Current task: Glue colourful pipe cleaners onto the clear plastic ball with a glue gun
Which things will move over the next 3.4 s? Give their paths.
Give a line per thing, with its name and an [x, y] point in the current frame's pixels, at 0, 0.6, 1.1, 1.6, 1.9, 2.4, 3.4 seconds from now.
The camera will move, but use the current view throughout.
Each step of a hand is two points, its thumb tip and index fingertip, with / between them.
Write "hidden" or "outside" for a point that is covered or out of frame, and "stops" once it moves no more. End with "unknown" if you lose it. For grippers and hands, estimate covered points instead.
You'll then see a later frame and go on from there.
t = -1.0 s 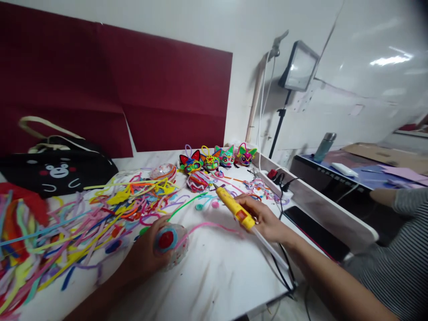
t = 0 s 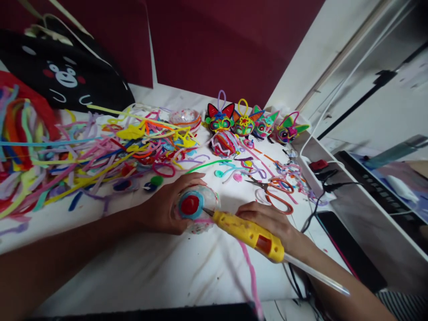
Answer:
yellow glue gun: [250, 235] [247, 242] [244, 243] [249, 232] [248, 236] [248, 235] [249, 228]
pink pipe cleaner: [245, 252] [239, 257] [241, 260] [248, 250] [242, 251] [242, 253] [246, 246]
left hand: [191, 223]/[203, 177] [192, 226]/[207, 183] [193, 228]/[209, 185] [194, 226]/[207, 184] [195, 225]/[206, 180] [194, 224]/[207, 187] [193, 222]/[205, 183]
right hand: [249, 235]/[236, 223] [248, 241]/[237, 233] [244, 243]/[235, 235] [250, 232]/[240, 226] [248, 236]/[239, 229] [248, 237]/[239, 231] [252, 233]/[240, 223]

